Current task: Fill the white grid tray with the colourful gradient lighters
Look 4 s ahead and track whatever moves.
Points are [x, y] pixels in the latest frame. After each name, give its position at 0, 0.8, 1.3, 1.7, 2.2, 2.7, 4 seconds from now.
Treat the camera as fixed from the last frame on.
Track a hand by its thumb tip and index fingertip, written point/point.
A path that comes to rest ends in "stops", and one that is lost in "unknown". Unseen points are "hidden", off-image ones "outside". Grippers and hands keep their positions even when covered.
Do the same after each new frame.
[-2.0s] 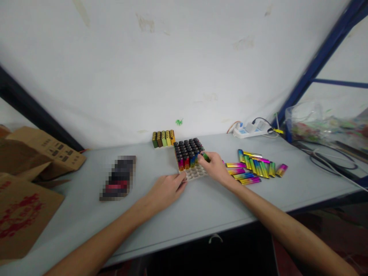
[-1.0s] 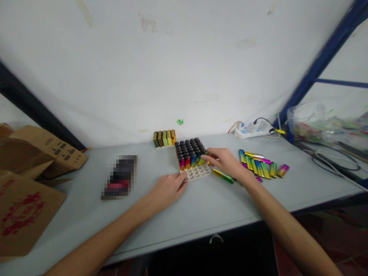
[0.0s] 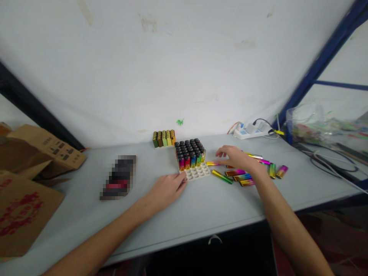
pink-gold gradient lighter: [216, 163] [213, 148] [217, 154] [212, 157] [209, 159] [210, 152] [205, 157]
right hand: [215, 161]/[216, 158] [213, 150]/[206, 147] [212, 148]/[213, 158] [199, 154]/[208, 163] [201, 158]/[208, 165] [203, 152]/[203, 153] [203, 160]/[205, 163]

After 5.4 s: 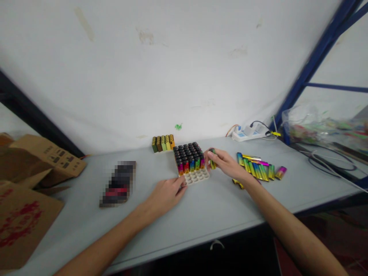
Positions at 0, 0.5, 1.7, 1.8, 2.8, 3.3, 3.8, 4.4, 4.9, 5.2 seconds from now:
green-gold gradient lighter: [212, 159] [212, 160] [196, 170] [186, 169] [182, 170] stops
pink-gold gradient lighter: hidden [235, 172] [235, 172] [235, 172] [233, 169] [214, 161] [197, 162] [204, 166] [204, 165] [198, 164]
right hand: [208, 153]/[209, 164] [202, 158]/[211, 166] [190, 168]/[198, 171] [185, 170]/[192, 172] [230, 171]/[232, 170] [214, 162]/[211, 159] [196, 158]/[197, 171] [197, 166]/[204, 173] [194, 164]/[202, 172] [195, 167]/[195, 168]

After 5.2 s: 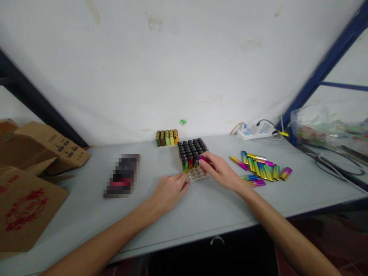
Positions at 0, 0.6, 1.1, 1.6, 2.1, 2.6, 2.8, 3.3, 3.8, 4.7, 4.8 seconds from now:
pink-gold gradient lighter: [204, 160] [193, 165] stops
pink-gold gradient lighter: [239, 163] [239, 163] [235, 158] [232, 155] [216, 151] [207, 158] [208, 161] [208, 162] [205, 159] [197, 165] [197, 164]
right hand: [199, 163]/[199, 164] [193, 167]/[193, 166] [211, 157]/[215, 162] [231, 158]/[232, 157] [211, 143]/[213, 152] [196, 156]/[206, 166] [199, 160]/[208, 168] [200, 161]/[208, 168] [199, 160]/[200, 163] [198, 166]/[202, 169] [204, 166]/[209, 170]

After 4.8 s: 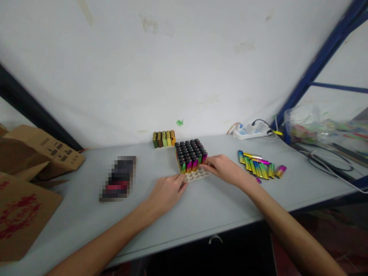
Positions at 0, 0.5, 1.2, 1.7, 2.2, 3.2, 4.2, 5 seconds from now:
blue-gold gradient lighter: [241, 157] [231, 154] [209, 153] [212, 161] [211, 161] [201, 161] stops
green-gold gradient lighter: [247, 163] [247, 163] [247, 163] [247, 163] [247, 163] [247, 163] [243, 160] [216, 154]
right hand: [201, 166]/[206, 170] [231, 155]/[231, 150] [206, 154]/[205, 154] [204, 160]/[210, 168] [202, 159]/[206, 166] [199, 164]/[203, 166] [240, 158]/[243, 155] [208, 151]/[215, 163]

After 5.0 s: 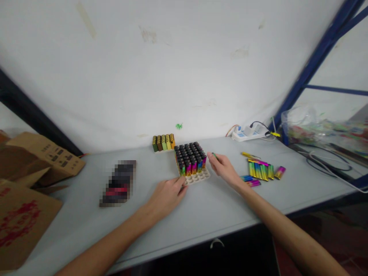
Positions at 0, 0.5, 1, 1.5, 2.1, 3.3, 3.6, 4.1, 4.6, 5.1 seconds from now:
green-gold gradient lighter: [214, 157] [216, 163] [213, 160] [208, 163] [205, 164] stops
green-gold gradient lighter: [251, 169] [251, 169] [251, 169] [251, 169] hidden [218, 161] [218, 161] [211, 159] [189, 174] [185, 175]
left hand: [183, 187]/[183, 188] [184, 187]/[182, 188] [184, 187]/[183, 188] [184, 187]/[183, 188] [184, 187]/[182, 188] [184, 187]/[183, 188] [183, 187]/[183, 188] [185, 188]/[183, 187] [186, 186]/[174, 193] [186, 185]/[174, 192]
right hand: [207, 154]/[214, 166] [209, 162]/[215, 169] [207, 159]/[207, 162] [208, 160]/[211, 165] [221, 162]/[223, 164] [209, 158]/[216, 168] [211, 160]/[216, 168] [205, 159]/[210, 164] [187, 175]/[195, 179] [181, 178]/[186, 177]

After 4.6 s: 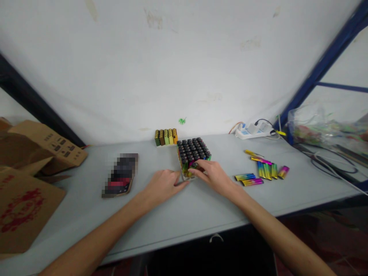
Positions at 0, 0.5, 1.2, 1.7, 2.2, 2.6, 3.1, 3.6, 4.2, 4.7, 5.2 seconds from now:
pink-gold gradient lighter: [261, 161] [261, 161] [260, 158] [221, 153] [210, 157] [207, 160] [209, 167] [203, 166] [194, 167] stops
right hand: [189, 170]/[197, 174] [183, 173]/[188, 173] [251, 158]/[253, 159] [211, 153]/[209, 151] [206, 156]/[206, 159] [203, 158]/[202, 168] [201, 168]/[209, 174] [197, 170]/[197, 169] [193, 167]/[196, 168] [201, 167]/[210, 171] [251, 153]/[252, 153]

